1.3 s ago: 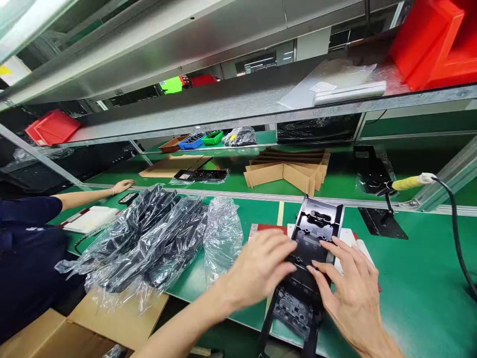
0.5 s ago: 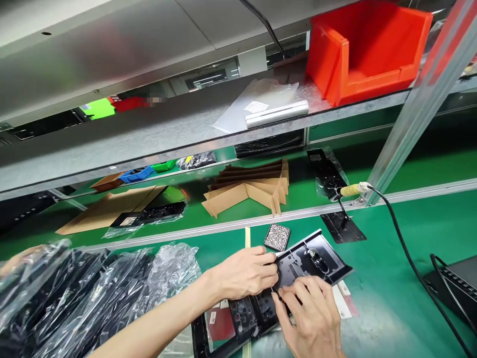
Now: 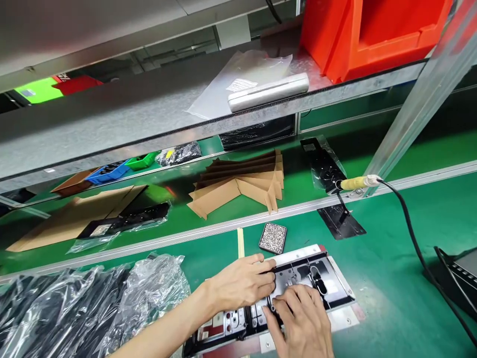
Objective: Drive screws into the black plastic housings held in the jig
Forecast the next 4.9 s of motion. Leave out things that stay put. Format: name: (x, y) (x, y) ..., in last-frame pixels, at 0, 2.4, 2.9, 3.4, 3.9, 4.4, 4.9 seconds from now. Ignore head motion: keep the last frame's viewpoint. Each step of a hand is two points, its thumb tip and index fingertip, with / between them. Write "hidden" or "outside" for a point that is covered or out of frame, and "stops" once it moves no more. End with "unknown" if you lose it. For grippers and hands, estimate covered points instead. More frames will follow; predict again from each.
yellow-handled corded tool: (352, 183) hidden hidden (377, 282) (313, 293) (306, 291) (312, 293)
left hand: (272, 287)/(268, 286) (305, 302)/(304, 304) (300, 305)/(303, 293) (292, 302)/(300, 295) (272, 295)/(279, 285) (269, 294)/(276, 283) (265, 285)/(270, 276)

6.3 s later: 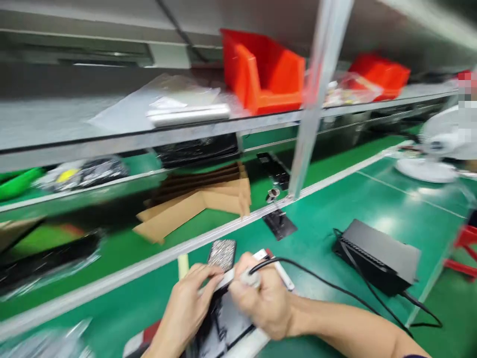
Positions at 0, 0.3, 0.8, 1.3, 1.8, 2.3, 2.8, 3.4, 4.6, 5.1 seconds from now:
left hand: (223, 272)/(225, 275) (239, 275)/(244, 279) (246, 280)/(251, 286) (242, 290)/(251, 282) (220, 262)/(227, 260) (221, 253)/(224, 259) (214, 250)/(218, 257) (221, 252)/(223, 259) unknown

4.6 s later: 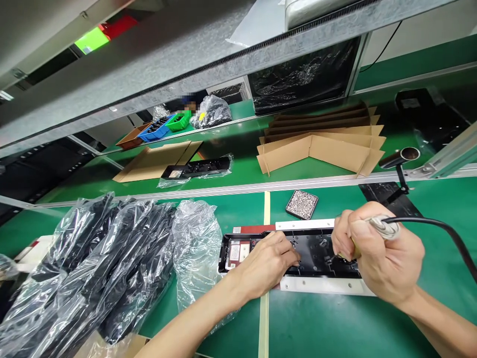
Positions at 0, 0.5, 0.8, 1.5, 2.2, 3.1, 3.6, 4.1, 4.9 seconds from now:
right hand: (350, 220)/(351, 242) (346, 221)/(350, 242) (347, 221)/(349, 242) (357, 217)/(359, 243) (357, 218)/(360, 245) (355, 218)/(359, 241) (355, 217)/(358, 242) (355, 219)/(358, 242) (359, 218)/(362, 240)

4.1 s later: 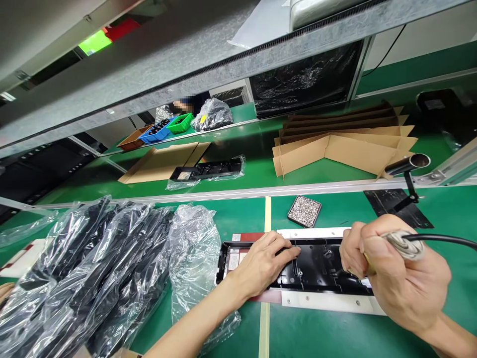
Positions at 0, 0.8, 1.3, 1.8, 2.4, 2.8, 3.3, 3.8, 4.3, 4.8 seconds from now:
yellow-handled corded tool: (369, 259) (372, 263) (369, 265) (372, 265) (371, 255) (370, 257) (360, 251) (357, 253) stops
left hand: (291, 256)/(301, 251) (276, 258)/(284, 251) (271, 261)/(282, 252) (402, 272)/(407, 218) (420, 262)/(404, 235) (405, 233)/(403, 236) (407, 235)/(407, 236) (409, 239)/(408, 239) (408, 238)/(407, 240) (415, 242)/(409, 243)
right hand: (365, 233)/(369, 259) (369, 232)/(373, 257) (377, 234)/(364, 254) (371, 237)/(364, 275) (437, 242)/(358, 269) (426, 271)/(354, 261) (338, 234)/(352, 263) (336, 241)/(368, 265) (338, 239)/(368, 264) (342, 240)/(372, 267)

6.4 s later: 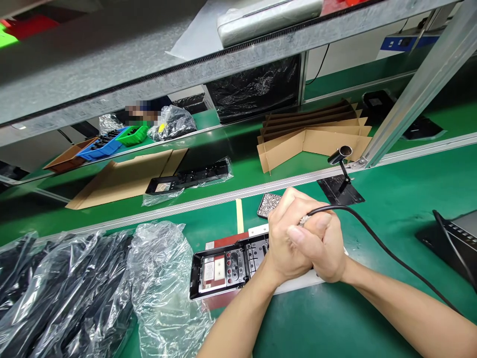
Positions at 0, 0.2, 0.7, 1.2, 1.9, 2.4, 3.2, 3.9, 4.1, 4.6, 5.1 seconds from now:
yellow-handled corded tool: (302, 234) (302, 234) (302, 235) (302, 235) (302, 236) (302, 236) (301, 234) (309, 229) (308, 229) (304, 240) (313, 232)
folded cardboard divider: (312, 135) (312, 135) (312, 135) (312, 135) (312, 135) (312, 135) (312, 135) (312, 135) (312, 135) (315, 123) (313, 127)
left hand: (327, 214)/(336, 216) (326, 214)/(335, 217) (328, 214)/(336, 216) (329, 216)/(337, 215) (325, 217)/(334, 215) (328, 215)/(333, 216) (329, 215)/(333, 216) (281, 176)/(302, 160) (290, 156)/(286, 151) (284, 152)/(276, 153) (279, 152)/(275, 148)
right hand: (287, 226)/(305, 246) (287, 226)/(307, 246) (286, 227)/(306, 247) (288, 227)/(303, 247) (285, 229)/(304, 246) (288, 229)/(309, 244) (288, 227)/(304, 246) (301, 211)/(304, 236) (291, 215)/(298, 238) (281, 231)/(288, 247) (307, 213)/(310, 238)

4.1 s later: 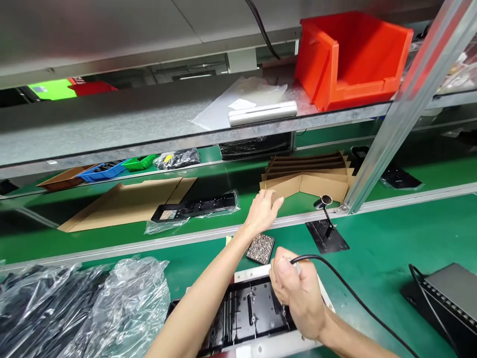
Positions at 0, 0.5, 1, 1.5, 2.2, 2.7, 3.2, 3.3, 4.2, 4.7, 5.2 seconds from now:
yellow-handled corded tool: (289, 278) (285, 290) (293, 282) (283, 283) (284, 294) (284, 298) stops
folded cardboard divider: (306, 177) (299, 175) (300, 178) (275, 197) stops
left hand: (279, 198)/(277, 193) (276, 192)/(269, 191) (270, 193)/(267, 189) (238, 273)/(240, 273) (233, 305)/(234, 297) (241, 310)/(240, 303) (241, 311)/(242, 307) stops
right hand: (273, 262)/(280, 288) (263, 279)/(270, 297) (288, 261)/(292, 288) (284, 254)/(283, 272) (287, 252)/(301, 286) (286, 257)/(306, 293) (286, 260)/(309, 295) (285, 261)/(310, 297) (290, 259)/(308, 300) (285, 262)/(310, 296) (285, 263)/(308, 299)

